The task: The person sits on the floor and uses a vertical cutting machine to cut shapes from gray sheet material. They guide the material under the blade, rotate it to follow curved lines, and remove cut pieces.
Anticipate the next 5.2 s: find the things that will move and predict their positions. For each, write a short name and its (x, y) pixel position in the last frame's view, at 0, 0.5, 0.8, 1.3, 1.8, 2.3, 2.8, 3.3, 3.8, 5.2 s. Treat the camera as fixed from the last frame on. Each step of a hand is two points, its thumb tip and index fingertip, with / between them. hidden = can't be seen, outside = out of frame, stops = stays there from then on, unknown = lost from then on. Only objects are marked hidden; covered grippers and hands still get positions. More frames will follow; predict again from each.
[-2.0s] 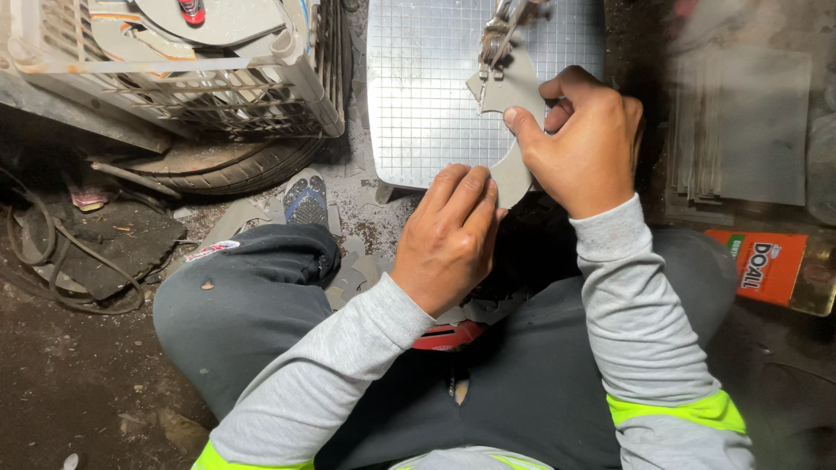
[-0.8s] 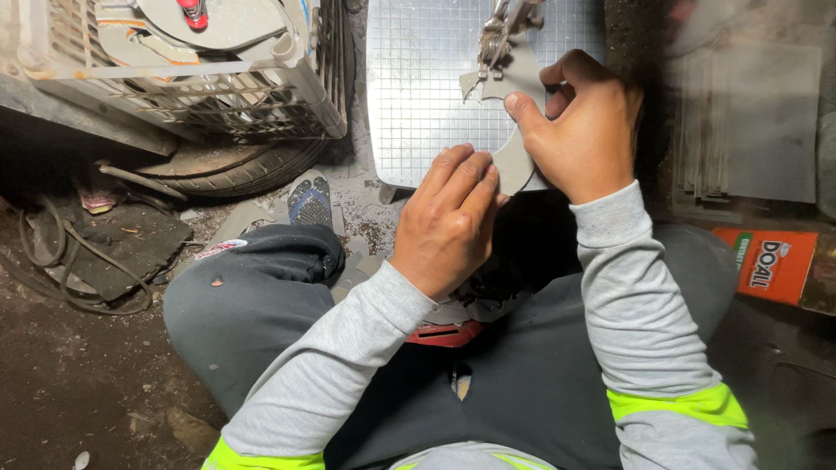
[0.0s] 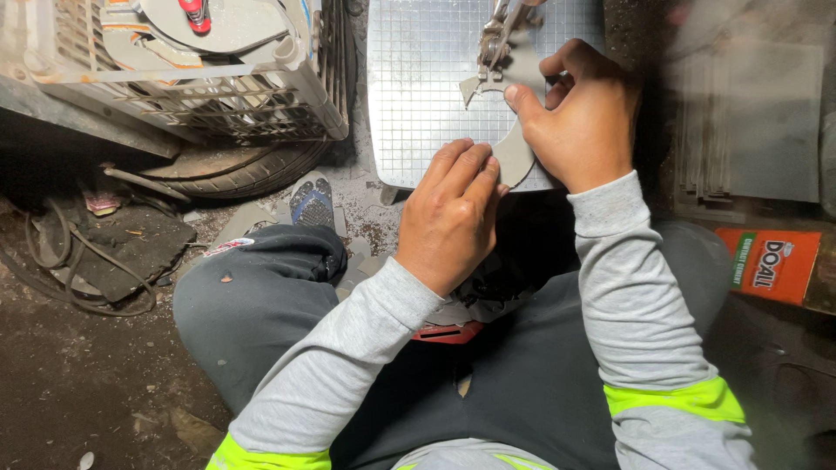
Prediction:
gray C-shaped sheet piece: (526, 84) (527, 79) (529, 74) (530, 66) (578, 66) (591, 86) (633, 141) hidden hidden hidden
small gray triangular offcut: (468, 89) (466, 90) (466, 89) (462, 88) (462, 88) (456, 93) (408, 179) (408, 179) (408, 179) hidden
left hand: (500, 189)/(494, 159) (498, 182)/(492, 154) (497, 180)/(492, 152) (501, 170)/(493, 142) (425, 68)/(428, 34) (433, 60)/(432, 51) (151, 119)/(160, 102) (321, 187)/(312, 178) (363, 228)/(352, 231) (498, 217)/(499, 176)
right hand: (516, 90)/(544, 70) (515, 88)/(545, 69) (515, 83)/(548, 64) (514, 76)/(544, 55) (575, 81)/(610, 48) (592, 99)/(605, 100) (650, 163)/(644, 150) (452, 255)/(458, 242) (472, 246)/(477, 231) (646, 171)/(630, 162)

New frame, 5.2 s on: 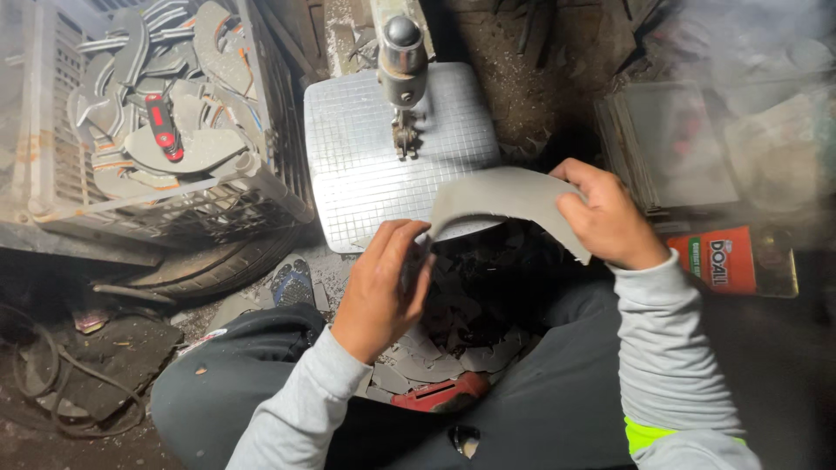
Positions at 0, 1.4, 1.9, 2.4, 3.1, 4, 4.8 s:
gray curved sheet piece: (509, 196) (452, 175) (452, 174) (450, 170) stops
left hand: (434, 264)/(426, 229) (384, 207)/(381, 189) (384, 204)/(384, 187) (381, 205)/(384, 186) (376, 200)/(382, 179) (376, 191)/(381, 175) (371, 180)/(377, 166)
right hand: (561, 196)/(547, 191) (477, 199)/(498, 157) (478, 196)/(498, 155) (479, 192)/(499, 151) (476, 191)/(496, 151) stops

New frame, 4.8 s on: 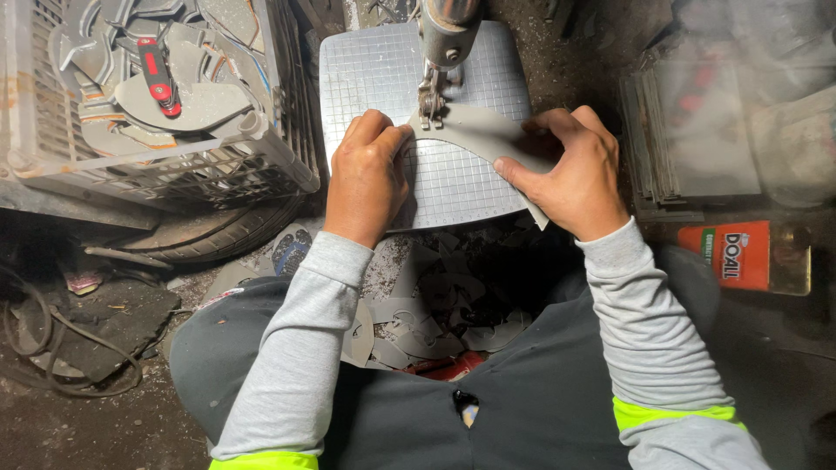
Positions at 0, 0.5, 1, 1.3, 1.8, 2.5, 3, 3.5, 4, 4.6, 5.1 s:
gray curved sheet piece: (483, 134) (481, 135) (482, 139) (479, 139) (470, 165) (464, 162) (464, 159) (462, 156) stops
long pointed gray offcut: hidden hidden (396, 128) (395, 126) (396, 109) (401, 95) (401, 92) (402, 88) stops
left hand: (399, 145)/(406, 131) (412, 175)/(417, 143) (511, 241)/(509, 208) (500, 252)/(505, 216) (444, 275)/(464, 235) (418, 262)/(442, 231) (418, 256)/(443, 227) (413, 252)/(439, 223) (411, 248)/(439, 219) (414, 245)/(438, 216) (415, 242)/(440, 212)
right hand: (502, 165)/(532, 127) (496, 165)/(528, 132) (491, 165)/(528, 138) (484, 170)/(516, 155) (503, 236)/(489, 188) (482, 236)/(479, 190) (482, 232)/(479, 186) unknown

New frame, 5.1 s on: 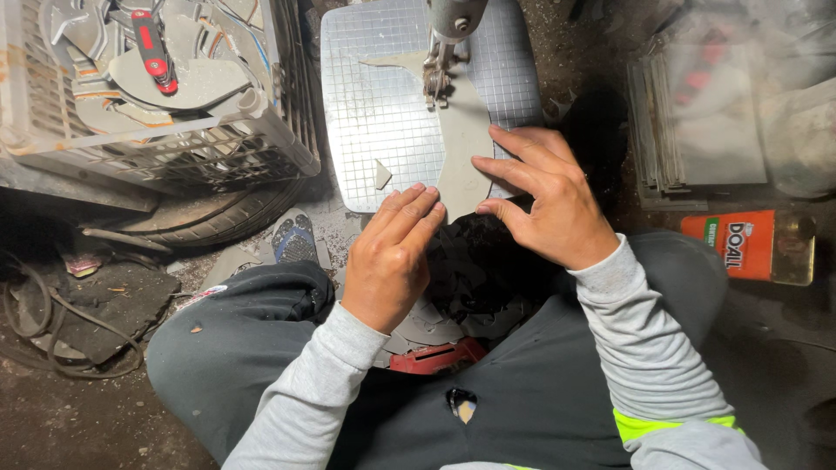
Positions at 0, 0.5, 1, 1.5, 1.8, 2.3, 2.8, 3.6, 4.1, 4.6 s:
gray curved sheet piece: (465, 136) (460, 134) (476, 144) (478, 103) (477, 100) (476, 101) (476, 99) (476, 97) stops
left hand: (415, 232)/(441, 202) (399, 226)/(427, 195) (396, 162)/(404, 143) (402, 147)/(415, 131) (410, 146)/(415, 129) (410, 145)/(417, 128) (408, 143)/(415, 126) (405, 140)/(417, 120) (402, 137)/(418, 115) (393, 192)/(393, 171)
right hand: (480, 205)/(477, 161) (471, 204)/(470, 157) (496, 168)/(508, 103) (477, 156)/(498, 103) (468, 154)/(468, 92) (465, 150)/(467, 89) (463, 148)/(466, 88) (465, 142)/(468, 81) (469, 136)/(472, 76) (474, 133)/(479, 73)

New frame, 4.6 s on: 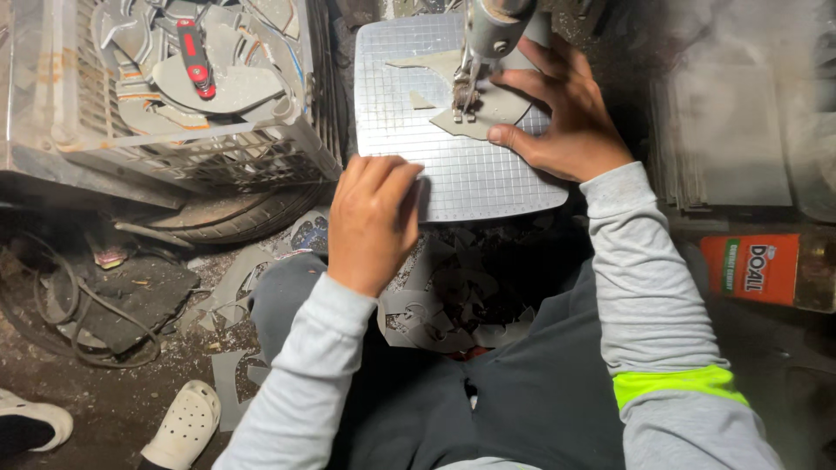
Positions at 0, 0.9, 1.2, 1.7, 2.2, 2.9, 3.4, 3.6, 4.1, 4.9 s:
gray curved sheet piece: (496, 99) (502, 98) (503, 93) (502, 87) (500, 76) (508, 172) (499, 157) stops
left hand: (416, 190)/(417, 170) (433, 125)/(441, 116) (431, 121)/(439, 114) (431, 120)/(433, 112) (419, 101)/(426, 95) (478, 206)/(484, 174) (480, 188)/(474, 172) (476, 184)/(470, 167) (470, 190)/(466, 168) (469, 186)/(459, 170)
right hand: (492, 139)/(499, 83) (490, 133)/(501, 78) (490, 130)/(499, 74) (489, 124)/(498, 67) (484, 113)/(501, 53) (524, 204)/(522, 151) (528, 188)/(531, 134) (524, 186)/(534, 134) (519, 194)/(532, 143) (517, 197)/(528, 147)

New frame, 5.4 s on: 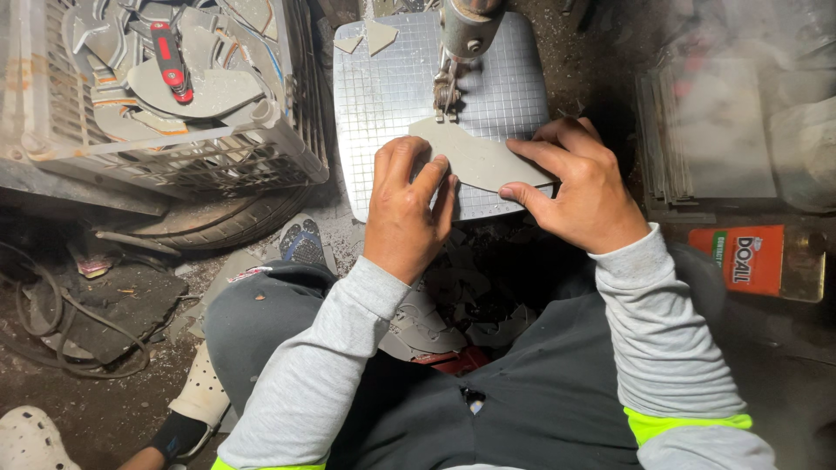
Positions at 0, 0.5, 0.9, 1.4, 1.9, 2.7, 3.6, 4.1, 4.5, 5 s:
gray curved sheet piece: (477, 155) (480, 154) (480, 151) (479, 147) (477, 144) (467, 144) (467, 141) (466, 136) (463, 134) (458, 135)
left hand: (451, 180)/(444, 161) (454, 177)/(446, 158) (453, 173)/(448, 154) (451, 167)/(446, 148) (447, 165)/(442, 144) (476, 217)/(473, 173) (499, 215)/(462, 160) (491, 203)/(462, 152) (492, 198)/(460, 146) (484, 199)/(448, 145)
right hand: (501, 191)/(513, 143) (504, 187)/(515, 138) (503, 185)/(515, 136) (499, 180)/(513, 133) (497, 178)/(511, 131) (489, 173)/(504, 134) (480, 169)/(501, 134) (478, 162)/(498, 133) (473, 156)/(495, 133) (474, 168)/(487, 135)

